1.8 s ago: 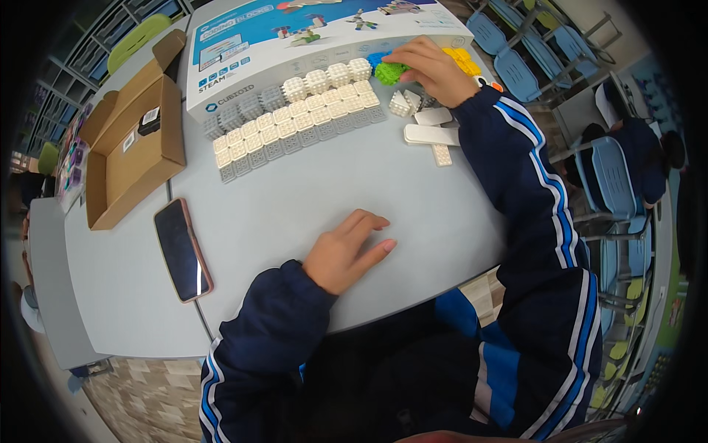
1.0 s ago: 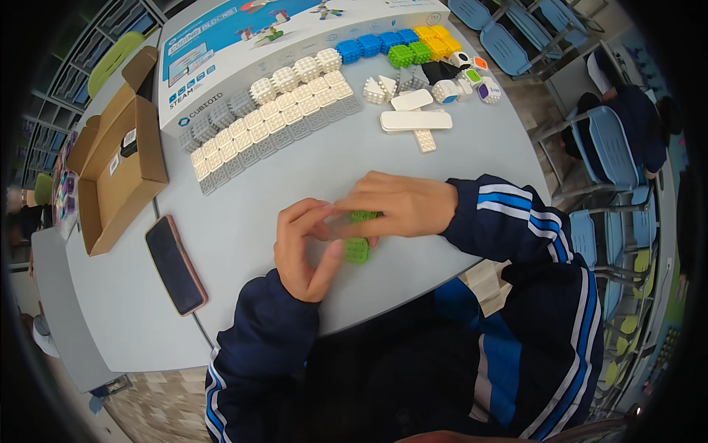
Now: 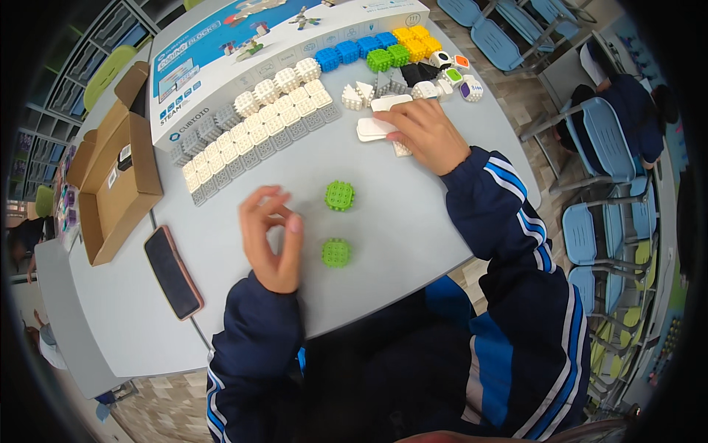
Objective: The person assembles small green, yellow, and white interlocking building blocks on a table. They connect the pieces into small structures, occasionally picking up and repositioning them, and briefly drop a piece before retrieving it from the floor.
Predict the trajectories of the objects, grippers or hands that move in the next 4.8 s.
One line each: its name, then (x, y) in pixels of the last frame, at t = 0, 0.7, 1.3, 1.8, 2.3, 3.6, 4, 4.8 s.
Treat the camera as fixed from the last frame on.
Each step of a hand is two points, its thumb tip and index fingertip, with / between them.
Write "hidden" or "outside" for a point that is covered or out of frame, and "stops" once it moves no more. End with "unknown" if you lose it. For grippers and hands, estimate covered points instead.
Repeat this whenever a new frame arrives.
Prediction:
Cubroid coding blocks box lid: (271, 44) (274, 30) (279, 35) (280, 33) (279, 33) (273, 34) (258, 16) (161, 22)
left hand: (291, 218)/(282, 193) (144, 115)/(144, 126) (157, 106)/(162, 129) (158, 119)/(152, 126) (161, 138)/(151, 145) (154, 134)/(155, 144) (118, 112)/(127, 110) (77, 105)/(84, 82)
right hand: (391, 139)/(380, 117) (431, 3)/(437, 8) outside/(424, 12) outside/(424, 8) (421, 10)/(426, 9) (425, 9)/(427, 11) outside (249, 24)/(247, 19)

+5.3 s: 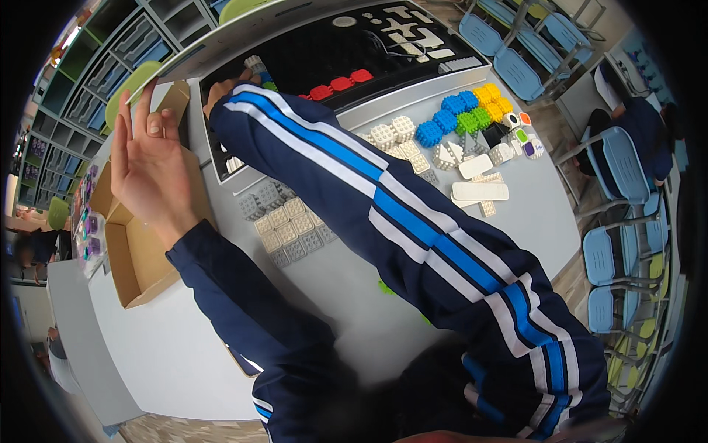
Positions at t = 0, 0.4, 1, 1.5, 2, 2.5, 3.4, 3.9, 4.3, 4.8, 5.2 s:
Cubroid coding blocks box lid: (254, 28) (252, 28) (300, 9) (293, 13) (303, 5) (305, 5) (287, 14) (284, 15) (279, 20) stops
pair of white cube modules with blue face: (214, 99) (211, 96) (535, 191) stops
stack of long white plates: hidden hidden hidden hidden hidden hidden hidden (406, 40) (430, 26) (433, 112) (427, 213)
left hand: (120, 124)/(133, 89) (120, 120)/(135, 87) (129, 111)/(139, 82) (127, 121)/(136, 85) (129, 120)/(136, 86) (125, 130)/(132, 94) (127, 120)/(135, 86) (124, 122)/(135, 86) (123, 120)/(135, 87) stops
right hand: (206, 106)/(221, 91) (215, 95)/(243, 75) (538, 202)/(546, 196) (545, 177)/(549, 160) (436, 19)/(442, 17) (401, 41)/(408, 33) (392, 40)/(403, 32) (388, 32)/(396, 23) (427, 20)/(416, 7) (411, 253)/(402, 247) (386, 256)/(368, 253)

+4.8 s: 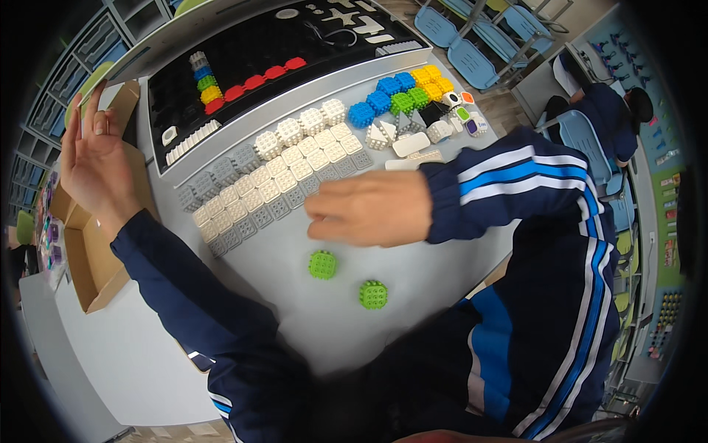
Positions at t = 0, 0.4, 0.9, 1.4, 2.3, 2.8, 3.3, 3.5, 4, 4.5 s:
stack of long white plates: (362, 92) (359, 195) (338, 215) stops
short white rounded plate: (379, 39) (379, 39) (379, 39) (376, 40) (377, 39) (423, 108) (421, 148) stops
right hand: (338, 233)/(327, 227) (318, 240)/(298, 238) (327, 233)/(290, 222) (377, 41)/(372, 37) (370, 39)/(370, 31) (422, 106)/(424, 93) (419, 145)/(417, 138) (417, 145)/(416, 139) (417, 150)/(414, 142) (435, 21)/(430, 22)

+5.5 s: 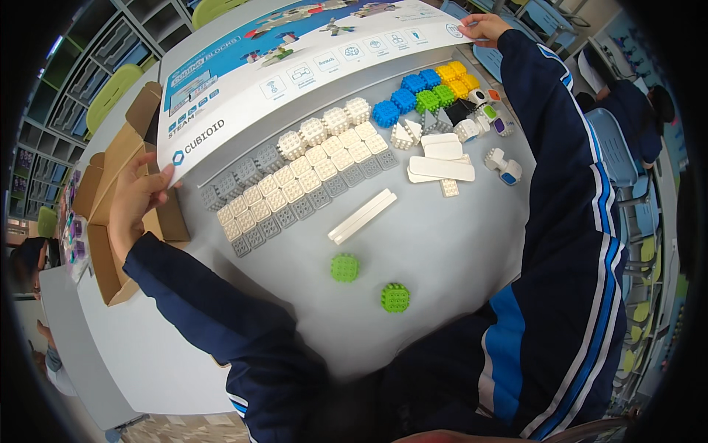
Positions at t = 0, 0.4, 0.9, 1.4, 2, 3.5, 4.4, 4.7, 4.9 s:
green studded cube block: (344, 267) (344, 267) (344, 267) (344, 267) (344, 267) (352, 275) (361, 279) stops
green studded cube block: (395, 297) (395, 297) (395, 297) (395, 297) (395, 297) (398, 262) stops
Cubroid coding blocks box lid: (304, 50) (314, 45) (306, 52) (306, 58) (309, 50) (306, 81) stops
left hand: (169, 166)/(156, 155) (182, 174)/(168, 163) (181, 171)/(166, 175) (184, 184)/(172, 185) (196, 178)/(178, 180) (349, 290)/(352, 258) (361, 292)/(363, 263) stops
right hand: (455, 26)/(456, 22) (456, 33)/(458, 28) (453, 38)/(457, 31) (449, 45)/(454, 35) (449, 64)/(447, 38) (411, 274)/(388, 244) (440, 52)/(453, 58) stops

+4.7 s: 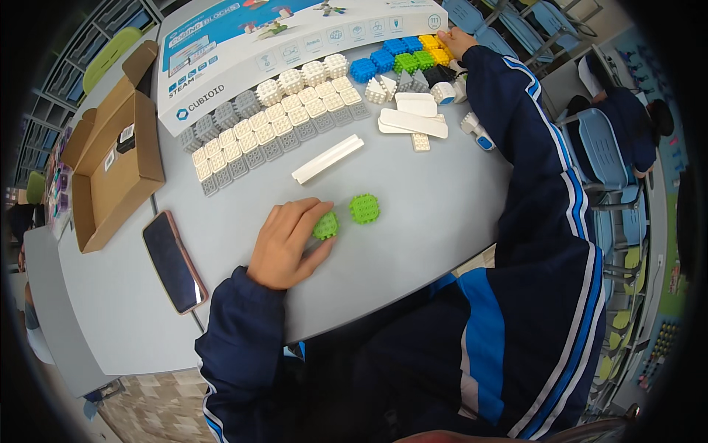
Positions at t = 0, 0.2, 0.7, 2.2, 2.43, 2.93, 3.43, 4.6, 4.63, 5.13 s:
green studded cube block: (324, 225) (325, 225) (327, 224) (288, 219) (299, 225) (305, 229) (301, 229) (299, 220) (300, 218) (314, 206)
green studded cube block: (364, 208) (364, 208) (364, 208) hidden hidden (387, 204) (384, 191) (384, 238) (382, 246) (369, 250)
yellow studded cube block: (441, 41) (441, 40) (463, 27) (322, 215) (324, 217) (330, 218) (328, 214) (325, 203) (326, 200) (348, 185)
yellow studded cube block: (449, 51) (449, 50) (474, 40) (348, 211) (350, 214) (358, 208) (360, 203) (360, 249) (359, 256) (344, 259)
left hand: (325, 240)/(328, 206) (326, 240)/(329, 205) (327, 239)/(331, 204) (299, 230)/(294, 200) (311, 237)/(305, 203) (327, 240)/(320, 205) (324, 236)/(316, 196) (324, 223)/(312, 190) (326, 219)/(315, 187) (339, 209)/(330, 175)
right hand: (431, 31)/(446, 36) (431, 31)/(446, 36) (451, 17)/(462, 17) (334, 234)/(315, 200) (336, 236)/(318, 203) (371, 227)/(347, 188) (377, 227)/(354, 186) (373, 253)/(343, 230) (373, 262)/(341, 241) (359, 263)/(335, 245)

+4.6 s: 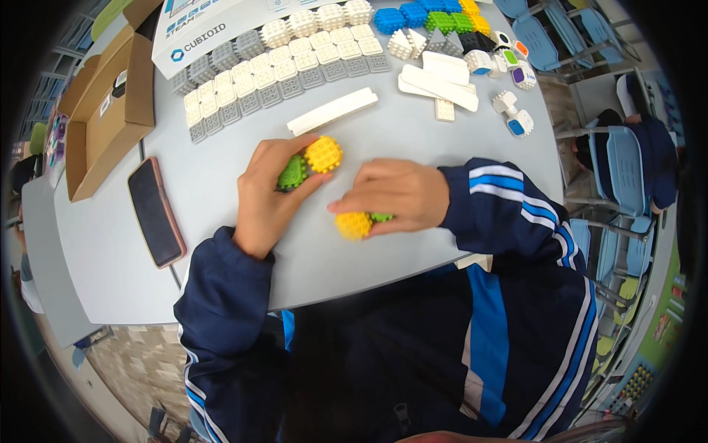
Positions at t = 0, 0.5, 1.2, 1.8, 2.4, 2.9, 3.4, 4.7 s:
green studded cube block: (291, 172) (310, 160) stops
green studded cube block: (381, 215) (366, 216) (375, 196) (375, 196) (371, 201) (397, 182) stops
yellow studded cube block: (323, 154) (351, 140) (351, 140) (342, 143) stops
yellow studded cube block: (353, 223) (337, 223) (339, 210) (339, 210) (340, 211) (370, 196) stops
left hand: (322, 176)/(314, 138) (338, 166)/(332, 127) (310, 178)/(301, 139) (318, 175)/(305, 138) (335, 246)/(324, 203) (362, 221)/(362, 187) (358, 222)/(356, 179) (341, 213)/(351, 203)
right hand: (368, 231)/(335, 203) (353, 229)/(327, 206) (377, 147)/(361, 120) (369, 146)/(350, 132) (388, 219)/(371, 187) (409, 196)/(398, 171) (434, 174)/(426, 139) (451, 24)/(440, 8)

